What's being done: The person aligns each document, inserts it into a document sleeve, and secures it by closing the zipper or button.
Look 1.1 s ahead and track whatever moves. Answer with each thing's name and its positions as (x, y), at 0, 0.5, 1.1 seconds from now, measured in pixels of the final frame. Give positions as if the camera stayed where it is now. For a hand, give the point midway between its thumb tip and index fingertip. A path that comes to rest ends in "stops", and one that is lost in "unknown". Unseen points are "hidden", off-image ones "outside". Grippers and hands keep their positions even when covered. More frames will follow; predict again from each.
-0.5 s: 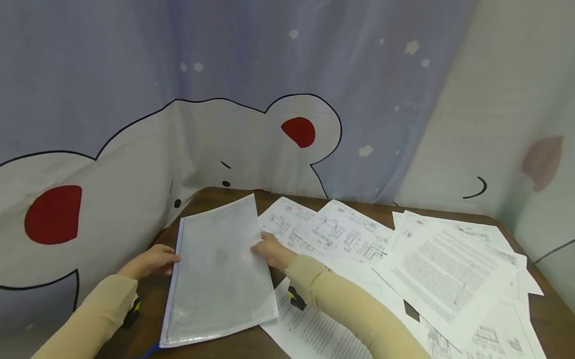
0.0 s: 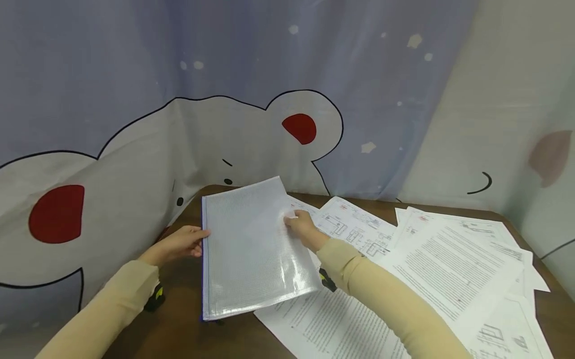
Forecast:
clear mesh document sleeve with blue zipper: (252, 248) (274, 226) hidden
left hand: (209, 236) (235, 210) unknown
right hand: (286, 215) (295, 222) unknown

